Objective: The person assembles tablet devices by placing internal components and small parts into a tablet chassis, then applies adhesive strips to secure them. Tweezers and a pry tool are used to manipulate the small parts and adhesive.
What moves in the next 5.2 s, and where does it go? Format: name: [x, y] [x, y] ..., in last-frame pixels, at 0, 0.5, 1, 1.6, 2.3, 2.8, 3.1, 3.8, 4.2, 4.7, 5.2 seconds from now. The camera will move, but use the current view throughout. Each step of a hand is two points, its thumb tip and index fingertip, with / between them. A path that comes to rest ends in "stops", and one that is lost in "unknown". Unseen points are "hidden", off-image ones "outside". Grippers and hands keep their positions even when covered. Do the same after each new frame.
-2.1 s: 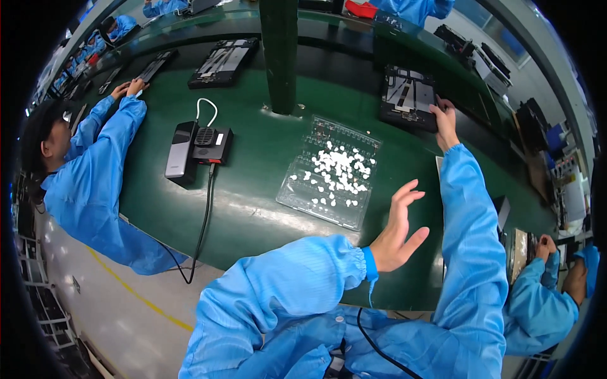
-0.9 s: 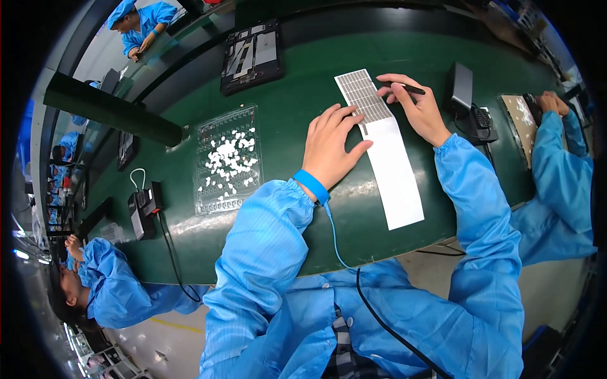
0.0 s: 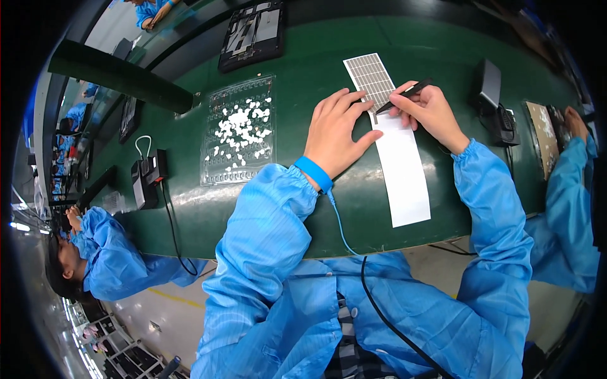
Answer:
black tablet chassis: hidden hidden hidden hidden [504, 24] [504, 24] [490, 36] [473, 27] [460, 10] [425, 8] outside
black tweezers: [401, 98] [411, 86] [410, 89] [412, 91] [428, 79] [457, 30] hidden hidden hidden hidden hidden
small gray adhesive strip: hidden hidden [375, 102] [379, 108] [390, 77] hidden hidden hidden hidden hidden hidden
left hand: [376, 133]/[367, 103] [376, 131]/[369, 102] [374, 124]/[364, 95] [379, 131]/[369, 98] [386, 187]/[402, 170] [371, 186]/[390, 163] [368, 192]/[386, 168] [373, 194]/[387, 167] [379, 182]/[387, 163] [378, 184]/[386, 170] [381, 188]/[387, 171]
right hand: [393, 96]/[391, 97] [405, 82]/[401, 85] [403, 87]/[393, 86] [407, 84]/[399, 91] [420, 74]/[405, 71] [437, 33]/[439, 18] [510, 53]/[525, 56] [492, 53]/[499, 60] [486, 16]/[488, 18] [459, 17]/[466, 18] [431, 22]/[441, 22]

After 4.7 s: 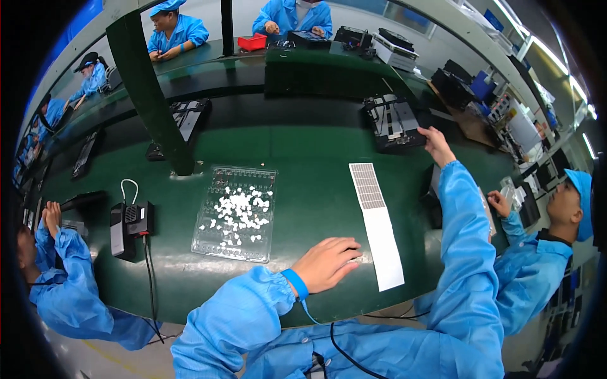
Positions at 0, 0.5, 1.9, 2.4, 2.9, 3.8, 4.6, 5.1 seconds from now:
black tweezers: hidden hidden [378, 178] [382, 175] [364, 217] [361, 218] [362, 221] [360, 225]
small gray adhesive strip: hidden hidden [386, 148] [390, 149] [374, 172] [333, 228] [335, 236] [333, 239]
left hand: [354, 264]/[359, 254] [356, 268]/[359, 255] [270, 230]/[280, 206] [341, 260]/[345, 263] [327, 228]/[322, 205] [327, 225]/[332, 228] [331, 238]/[333, 236] [328, 239]/[330, 239]
right hand: [417, 127]/[423, 127] [397, 135]/[404, 134] [368, 183]/[368, 172] [372, 180]/[371, 172] [368, 220]/[351, 218] [372, 202]/[351, 215] [370, 207]/[350, 220] [371, 214]/[348, 223]

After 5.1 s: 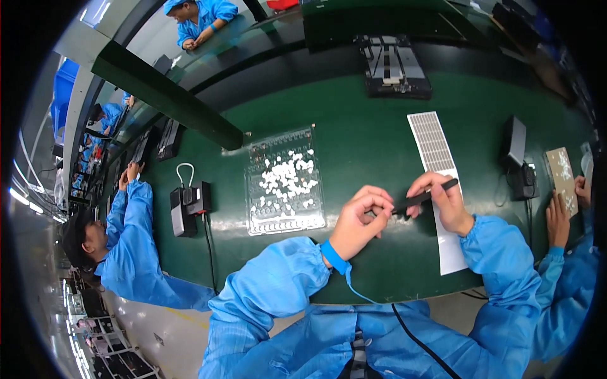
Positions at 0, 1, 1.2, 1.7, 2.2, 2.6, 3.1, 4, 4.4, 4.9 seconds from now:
black tablet chassis: hidden outside outside outside outside outside outside outside outside [369, 13]
black tweezers: [422, 197] [420, 194] [420, 194] [421, 191] [421, 190] [421, 189] [421, 189] [449, 168] [400, 47] [383, 20]
small gray adhesive strip: [392, 211] hidden hidden hidden hidden hidden hidden [399, 161] hidden hidden
left hand: [387, 210]/[390, 210] [383, 205]/[387, 203] [384, 206]/[388, 202] [389, 212]/[386, 189] [391, 216]/[389, 194] [390, 218]/[389, 194] [392, 220]/[391, 196] [393, 219]/[395, 200] [401, 225]/[405, 216] [403, 230]/[410, 223]
right hand: [434, 185]/[410, 193] [421, 194]/[413, 188] [420, 194]/[414, 189] [423, 191]/[415, 187] [424, 187]/[415, 186] [423, 189]/[416, 184] [424, 188]/[414, 186] [432, 170]/[424, 169] [398, 50]/[394, 37] [392, 37]/[379, 27]

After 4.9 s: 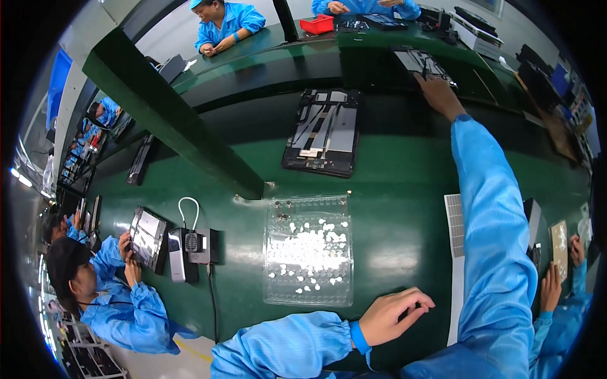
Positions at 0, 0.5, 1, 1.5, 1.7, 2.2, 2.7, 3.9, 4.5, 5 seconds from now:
black tablet chassis: [424, 66] [515, 165] [446, 355] [431, 334] [443, 361] [413, 362] [410, 346] [418, 343] [414, 336] [417, 331]
black tweezers: [424, 68] [562, 135] [522, 224] [498, 239] [496, 236] [441, 238] [425, 249] [427, 248] [425, 245] [421, 245]
small gray adhesive strip: hidden hidden [527, 190] [473, 229] [470, 235] [436, 255] [396, 274] [396, 274] hidden hidden
left hand: [422, 308]/[429, 303] [413, 279]/[423, 270] [393, 303]/[383, 253] [384, 319]/[357, 275] [387, 285]/[392, 249] [386, 290]/[390, 250] [382, 296]/[387, 275] [382, 295]/[390, 289] [379, 289]/[388, 284] [380, 294]/[392, 283]
right hand: [428, 88]/[418, 74] [536, 160]/[544, 141] [505, 238]/[502, 223] [504, 236]/[488, 223] [501, 230]/[490, 228] [432, 235]/[424, 238] [419, 245]/[417, 250] [422, 248]/[417, 244] [419, 243]/[416, 246] [416, 243]/[412, 244]

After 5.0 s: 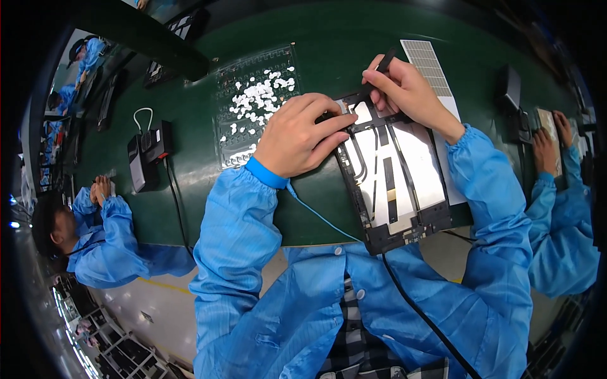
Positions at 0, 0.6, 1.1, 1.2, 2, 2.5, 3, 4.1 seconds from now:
black tablet chassis: [393, 171] [391, 172] [391, 171] [391, 170] [397, 182] stops
black tweezers: [375, 79] [375, 76] [373, 78] [373, 75] [454, 88] [461, 84] [460, 92] [465, 83]
white sheet of adhesive strips: [446, 110] [446, 110] [446, 110] [446, 110] [440, 123] [442, 122] [445, 124] [450, 124]
left hand: [339, 134]/[350, 119] [335, 130]/[346, 118] [337, 133]/[352, 119] [336, 132]/[350, 118] [422, 96]/[423, 70] [428, 96]/[424, 72] [429, 90]/[424, 71] [440, 113]/[440, 105]
right hand: [366, 74]/[365, 81] [367, 73]/[364, 79] [364, 76]/[363, 81] [367, 72]/[364, 76] [439, 91]/[436, 71] [440, 93]/[443, 73] [441, 90]/[445, 82] [459, 78]/[456, 82]

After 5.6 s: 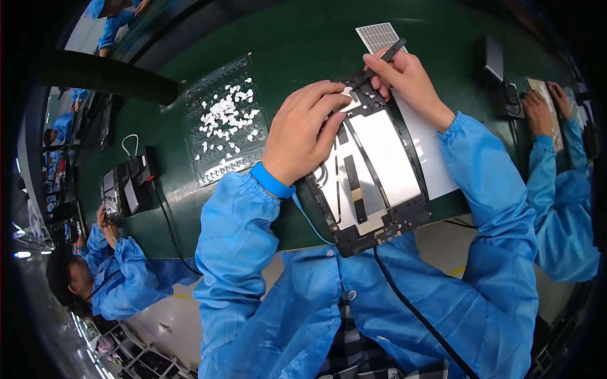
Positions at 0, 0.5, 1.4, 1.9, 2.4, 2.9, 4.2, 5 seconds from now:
black tablet chassis: [365, 169] [366, 167] [346, 177] stops
black tweezers: [379, 63] [378, 66] [407, 71] [235, 80] [200, 94] [199, 96] [204, 94] [282, 33]
small camera component: hidden hidden hidden hidden hidden hidden [201, 122] [267, 68]
left hand: [337, 113]/[348, 98] [345, 123]/[357, 101] [195, 129]/[187, 111] [194, 123]/[191, 113] [203, 121]/[197, 105] [203, 126]/[197, 109] [201, 127]/[197, 125] [257, 77]/[248, 64]
right hand: [366, 58]/[367, 72] [366, 65]/[364, 65] [380, 61]/[370, 55] [222, 88]/[210, 84] [224, 100]/[209, 107] [219, 104]/[208, 107] [197, 110]/[197, 100] [253, 53]/[255, 41]

